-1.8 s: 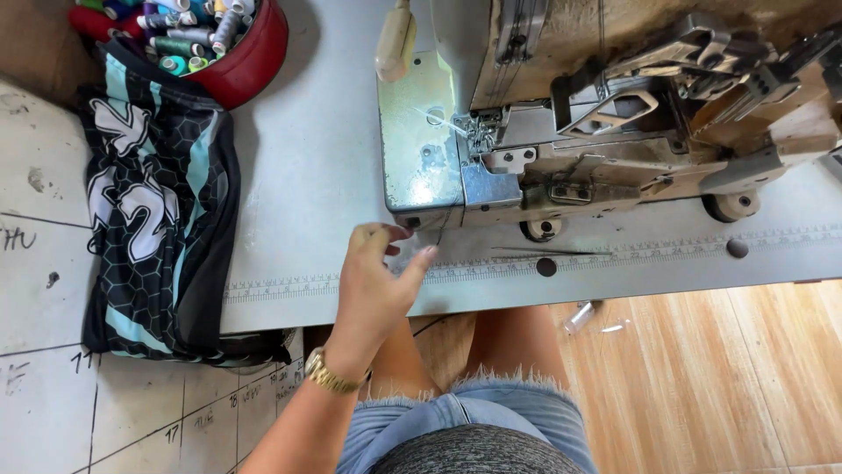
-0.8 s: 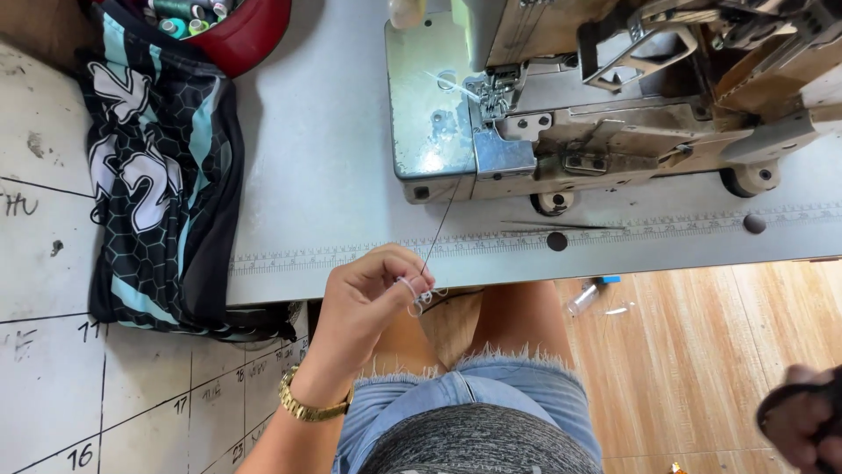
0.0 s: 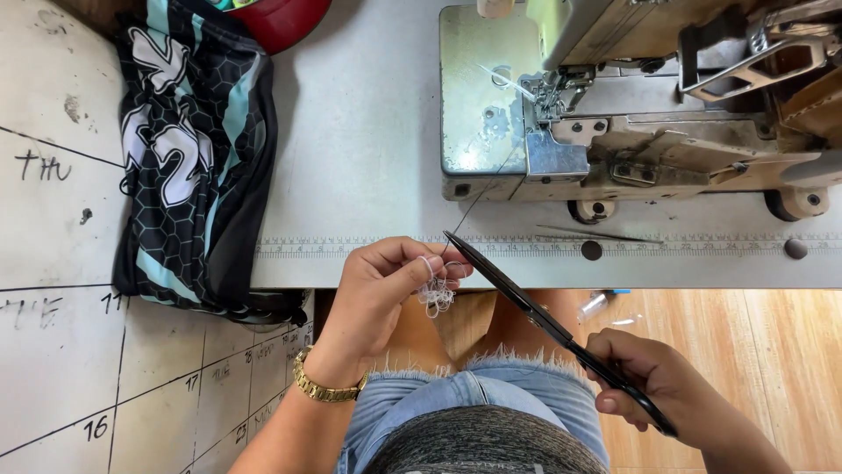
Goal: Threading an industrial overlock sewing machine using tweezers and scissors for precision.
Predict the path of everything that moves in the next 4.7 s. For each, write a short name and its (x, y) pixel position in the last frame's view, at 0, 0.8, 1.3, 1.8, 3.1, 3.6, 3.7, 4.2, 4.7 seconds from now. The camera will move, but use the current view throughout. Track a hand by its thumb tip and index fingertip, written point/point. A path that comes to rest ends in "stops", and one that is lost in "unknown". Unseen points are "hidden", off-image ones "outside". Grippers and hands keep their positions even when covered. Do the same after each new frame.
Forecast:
black tailor's scissors: (546, 324) (423, 207) (426, 172) stops
tangle of white thread: (435, 294) (392, 312) hidden hidden (730, 397) stops
left hand: (437, 260)/(442, 270) (383, 300)/(382, 289) (508, 283)/(527, 256) (526, 144)/(515, 151) (513, 145)/(496, 155) (519, 142)/(501, 152) (517, 141)/(496, 153) (531, 152)/(516, 168) (536, 155)/(524, 166)
right hand: (596, 399)/(596, 379) (468, 283)/(465, 238) (695, 346)/(703, 333) (762, 332)/(800, 314) unknown

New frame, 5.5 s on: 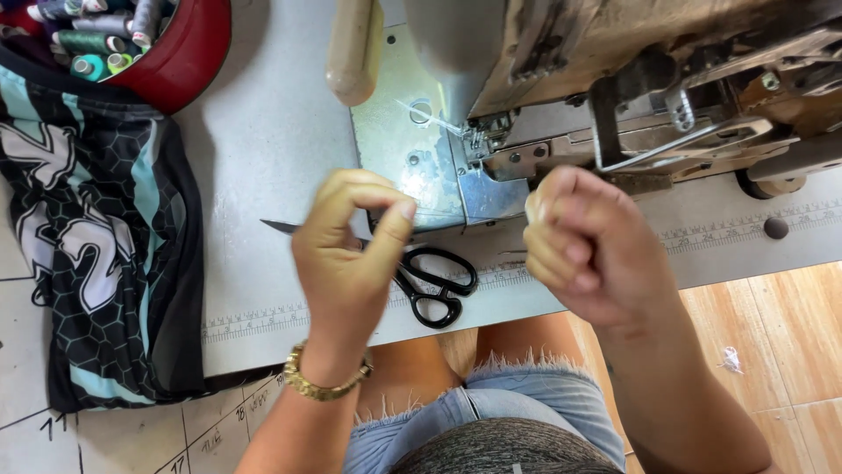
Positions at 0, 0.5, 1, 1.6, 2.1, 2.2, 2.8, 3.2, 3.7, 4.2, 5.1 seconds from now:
long metal tweezers: (513, 254) (513, 254) (513, 254) (525, 314) (541, 391) (555, 399) (615, 308) (597, 318) (610, 327) (610, 360) (579, 252)
left hand: (400, 197)/(401, 212) (344, 162)/(344, 144) (515, 282)/(511, 281) (416, 276)/(425, 274) (414, 268)/(422, 268) (425, 273)/(432, 270) (441, 294)/(446, 287) (462, 305)/(467, 294) (448, 316)/(451, 274) (461, 298)/(476, 306) (456, 213)/(463, 194)
right hand: (539, 218)/(543, 225) (521, 300)/(522, 312) (550, 297)/(553, 302) (603, 321)/(603, 304) (542, 411)/(541, 389) (533, 419)/(521, 391) (616, 319)/(627, 292) (575, 329)/(602, 299) (580, 326)/(609, 313) (581, 351)/(608, 343) (541, 222)/(561, 230)

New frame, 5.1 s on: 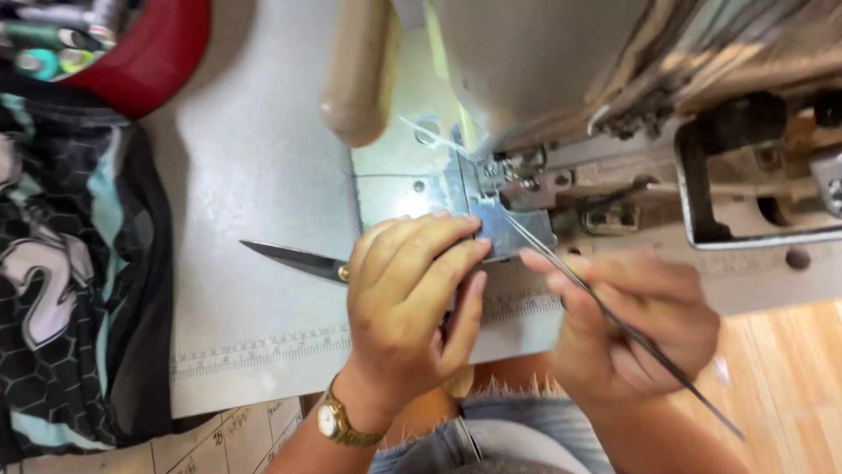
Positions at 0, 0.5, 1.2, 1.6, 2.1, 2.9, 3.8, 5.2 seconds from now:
long metal tweezers: (618, 323) (590, 297) (589, 290) (682, 294) (598, 303) (584, 296) (584, 292) (588, 290)
left hand: (472, 271)/(480, 246) (462, 270)/(480, 252) (461, 274)/(484, 255) (465, 271)/(485, 255) (462, 283)/(481, 255) (453, 280)/(476, 252) (458, 283)/(479, 252) (485, 158)/(475, 164)
right hand: (573, 285)/(598, 296) (549, 256)/(565, 269) (547, 243)/(566, 257) (643, 250)/(668, 256) (557, 251)/(573, 268) (548, 240)/(565, 263) stops

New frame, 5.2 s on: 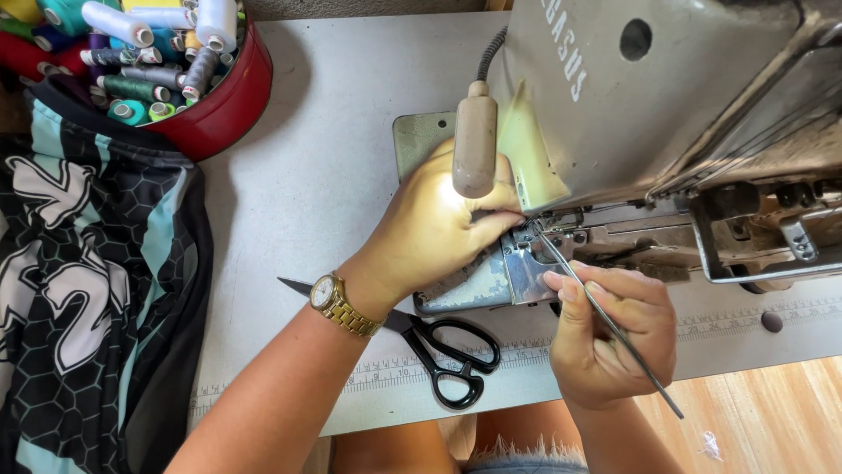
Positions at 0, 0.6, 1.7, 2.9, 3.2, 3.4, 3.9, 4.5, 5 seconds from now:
long metal tweezers: (609, 323) (610, 324) (665, 318) (564, 259) (605, 263) (622, 258) (592, 322) (613, 424) (624, 431)
left hand: (524, 211)/(517, 215) (508, 198)/(497, 201) (376, 164)/(386, 163) (500, 289)/(493, 295) (480, 273)/(477, 277) (440, 241)/(433, 253) (385, 173)/(380, 182) (513, 365)/(553, 352) (562, 433)/(555, 429)
right hand: (573, 276)/(589, 295) (569, 278)/(594, 293) (631, 297)/(643, 292) (523, 259)/(518, 259) (543, 267)/(541, 275) (561, 279)/(559, 281) (538, 349)/(530, 350) (566, 404)/(568, 396) (573, 415)/(567, 410)

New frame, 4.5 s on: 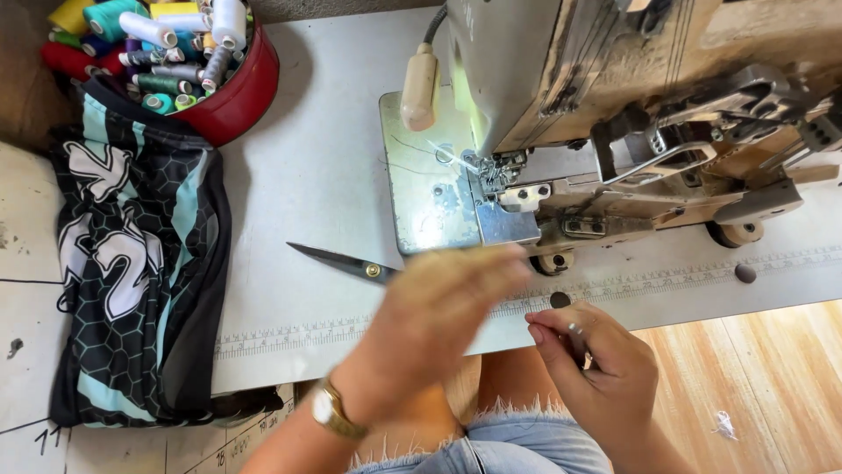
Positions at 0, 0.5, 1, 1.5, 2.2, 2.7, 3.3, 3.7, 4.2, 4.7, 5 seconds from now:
long metal tweezers: (578, 342) (584, 343) (650, 323) (632, 330) (641, 341) (618, 370) (633, 359) (725, 295) (584, 253) (564, 257) (566, 256)
left hand: (482, 283)/(514, 268) (520, 331)/(516, 332) (442, 319)/(452, 318) (496, 289)/(512, 287) (511, 297)/(528, 281) (492, 290)/(500, 290) (485, 291)/(508, 292) (426, 285)/(439, 267) (455, 211)/(462, 163) (456, 213)/(450, 150) (455, 212)/(450, 151)
right hand: (538, 330)/(539, 321) (541, 334)/(536, 330) (621, 315)/(589, 313) (587, 329)/(612, 307) (585, 323)/(612, 320) (547, 334)/(574, 338) (559, 329)/(593, 333) (701, 279)/(732, 292) (548, 222)/(566, 235) (525, 214)/(541, 228) (524, 214)/(541, 226)

